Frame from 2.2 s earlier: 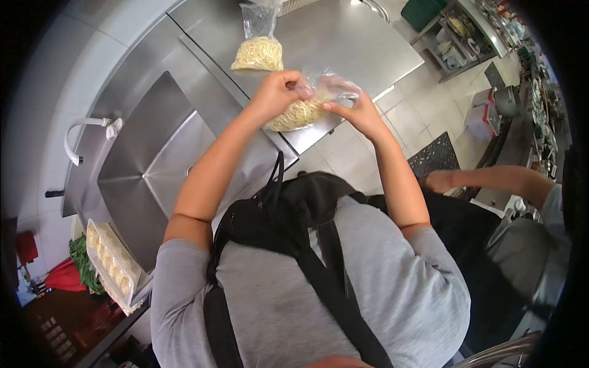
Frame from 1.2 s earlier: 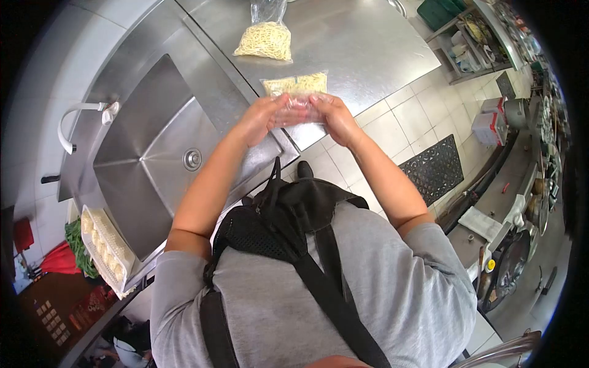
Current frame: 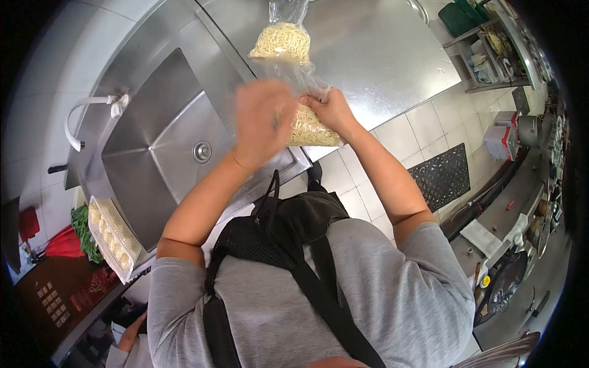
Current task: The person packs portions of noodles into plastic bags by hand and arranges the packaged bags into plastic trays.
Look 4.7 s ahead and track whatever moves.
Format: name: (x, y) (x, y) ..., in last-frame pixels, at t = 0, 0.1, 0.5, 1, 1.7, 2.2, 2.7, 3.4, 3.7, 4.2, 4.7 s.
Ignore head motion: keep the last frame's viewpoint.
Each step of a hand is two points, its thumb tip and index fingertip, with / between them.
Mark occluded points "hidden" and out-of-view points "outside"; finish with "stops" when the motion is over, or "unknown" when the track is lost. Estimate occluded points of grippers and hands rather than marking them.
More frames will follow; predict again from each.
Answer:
rolled clear bag of noodles: (309, 127) (315, 132) (312, 125) (301, 124) (310, 124) (308, 121) (317, 109) (122, 200) (91, 228) (97, 218) (98, 221)
left hand: (300, 110)/(296, 89) (310, 151)/(317, 124) (310, 145)/(309, 99) (301, 127)/(300, 106) (310, 130)/(313, 104) (312, 131)/(305, 105) (327, 108)/(311, 103) (120, 204)/(119, 195) (95, 232)/(85, 226) (98, 221)/(94, 215) (90, 206)/(85, 202)
right hand: (300, 100)/(301, 97) (301, 102)/(303, 103) (327, 121)/(323, 98) (309, 123)/(307, 111) (319, 131)/(314, 108) (314, 119)/(318, 113) (325, 125)/(318, 126) (172, 207)/(174, 173) (177, 211)/(176, 192) (182, 212)/(186, 196) (198, 197)/(199, 181)

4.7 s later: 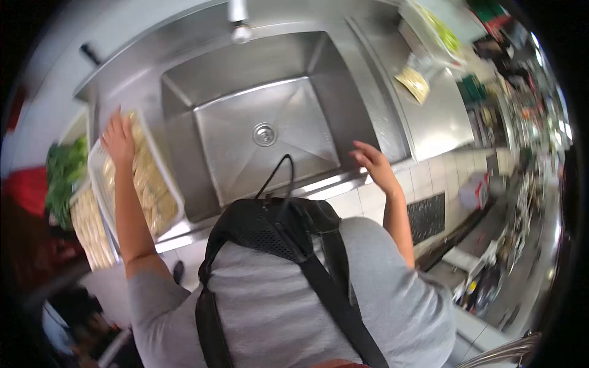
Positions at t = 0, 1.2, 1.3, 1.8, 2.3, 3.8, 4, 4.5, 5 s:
knotted clear bag of noodles: (413, 84) (421, 101) (420, 105) (365, 156) (320, 165) (279, 142) (321, 151) (421, 134) (427, 116)
left hand: (125, 120)/(119, 111) (311, 119)/(314, 113) (335, 120)/(337, 110) (411, 134)/(409, 139) (334, 99)/(340, 99) (280, 128)/(259, 106) (351, 119)/(344, 102) (442, 129)/(437, 136) (439, 143)/(439, 144)
right hand: (357, 155)/(355, 143) (419, 98)/(416, 92) (427, 97)/(418, 93) (362, 135)/(358, 122) (322, 129)/(327, 145) (305, 119)/(286, 114) (328, 128)/(317, 121) (410, 118)/(405, 111) (419, 130)/(417, 124)

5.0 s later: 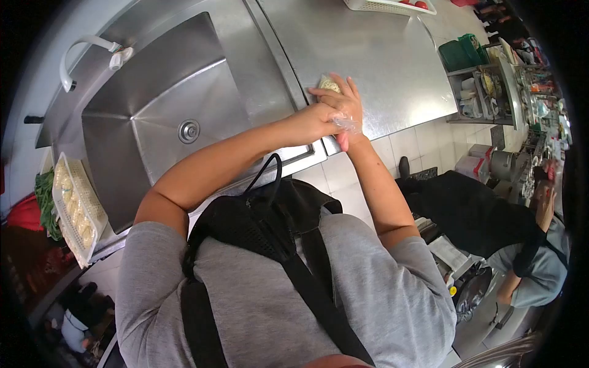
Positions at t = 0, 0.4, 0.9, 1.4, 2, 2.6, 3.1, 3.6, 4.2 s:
knotted clear bag of noodles: (329, 88) (330, 120) (338, 122) (333, 126) (365, 101) (356, 100) (351, 100) (357, 98) (371, 72)
left hand: (342, 133)/(346, 133) (344, 73)/(349, 90) (352, 86)/(342, 93) (347, 86)/(344, 97) (368, 155)/(362, 146) (339, 83)/(344, 96) (340, 117)/(345, 91) (357, 133)/(371, 103) (367, 124)/(360, 144)
right hand: (317, 111)/(317, 102) (328, 98)/(324, 101) (338, 109)/(338, 103) (336, 115)/(336, 107) (366, 109)/(359, 96) (344, 123)/(348, 118) (348, 112)/(351, 109) (350, 110)/(351, 106) (377, 83)/(377, 81)

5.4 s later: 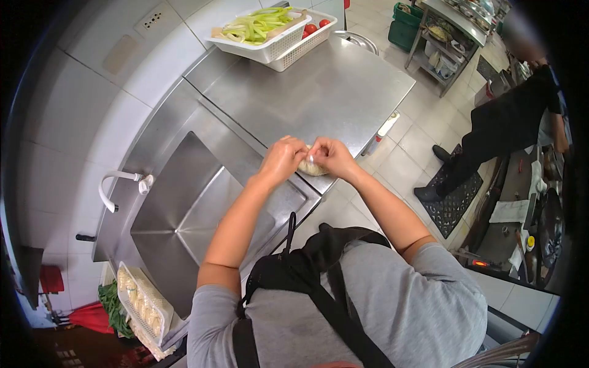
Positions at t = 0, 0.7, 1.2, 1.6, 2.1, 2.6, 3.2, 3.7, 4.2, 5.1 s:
knotted clear bag of noodles: (312, 166) (303, 159) (294, 150) (293, 163) (292, 153) (282, 160) (278, 157) (299, 153) (300, 150) (117, 328)
left hand: (305, 153)/(304, 152) (306, 153)/(307, 147) (296, 155)/(292, 156) (296, 154)/(293, 153) (293, 150)/(291, 147) (247, 160)/(242, 147) (219, 306)/(214, 300) (219, 355)/(217, 351) outside/(221, 366) (123, 349)/(113, 339)
right hand: (308, 158)/(311, 157) (312, 146)/(307, 147) (301, 152)/(297, 153) (299, 152)/(296, 155) (297, 141)/(294, 144) (291, 155)/(293, 130) (283, 169)/(281, 142) (302, 160)/(306, 133) (299, 160)/(309, 136) (127, 335)/(116, 318)

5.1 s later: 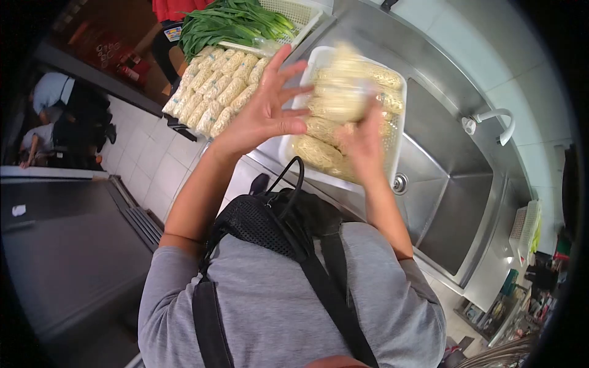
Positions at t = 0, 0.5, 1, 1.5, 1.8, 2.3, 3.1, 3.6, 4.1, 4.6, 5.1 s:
knotted clear bag of noodles: (344, 85) (239, 108) (250, 118) stops
white plastic basket of noodle bags: (345, 120) (350, 120) (328, 120) stops
rolled clear bag of noodles: (243, 101) (243, 101) (243, 101) (243, 101) (251, 93) (228, 72) (251, 86) (263, 89) (265, 84) (301, 117) (302, 128)
left hand: (308, 116)/(297, 60) (242, 111)/(250, 95) (239, 97)/(246, 91) (232, 91)/(233, 84) (255, 113)/(263, 87) (231, 73)/(236, 53) (246, 70)/(265, 71) (260, 80)/(280, 79) (260, 72)/(282, 74) (293, 123)/(303, 98) (315, 105)/(315, 105)
right hand: (344, 123)/(372, 90) (295, 174)/(296, 160) (252, 154)/(253, 143) (266, 165)/(271, 155) (262, 162)/(268, 155) (311, 155)/(317, 146) (271, 91)/(280, 92) (278, 95)/(292, 103) (289, 93)/(321, 80) (312, 109)/(309, 105) (313, 117)/(318, 113)

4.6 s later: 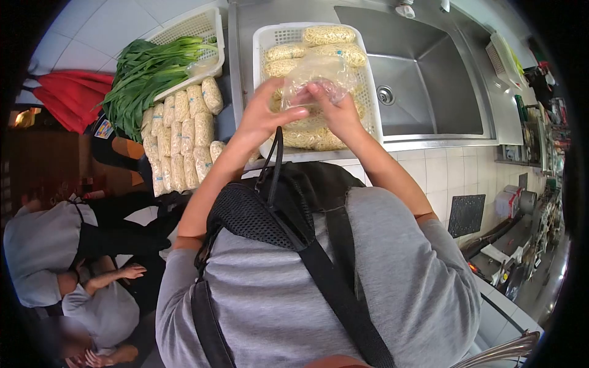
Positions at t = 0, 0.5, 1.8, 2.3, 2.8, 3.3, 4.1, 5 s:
rolled clear bag of noodles: (339, 56) (339, 56) (339, 56) (339, 56) (339, 56) (330, 52) (325, 44) (310, 54)
rolled clear bag of noodles: (306, 99) (313, 107) (329, 103) (336, 110) (334, 109) (349, 78) (328, 75) (318, 73)
rolled clear bag of noodles: (212, 95) (212, 95) (212, 95) (212, 95) (212, 95) (212, 95) (212, 95) (224, 94)
left hand: (303, 109)/(289, 83) (306, 81)/(304, 81) (316, 111)/(313, 92) (311, 125)/(335, 105) (336, 129)/(332, 102) (346, 95)/(348, 69) (337, 75)/(321, 47) (228, 94)/(210, 85)
right hand: (310, 86)/(301, 85) (311, 92)/(308, 87) (333, 75)/(310, 75) (340, 76)/(315, 80) (342, 83)/(336, 80) (345, 60)/(328, 24) (321, 45)/(318, 29) (313, 50)/(313, 33)

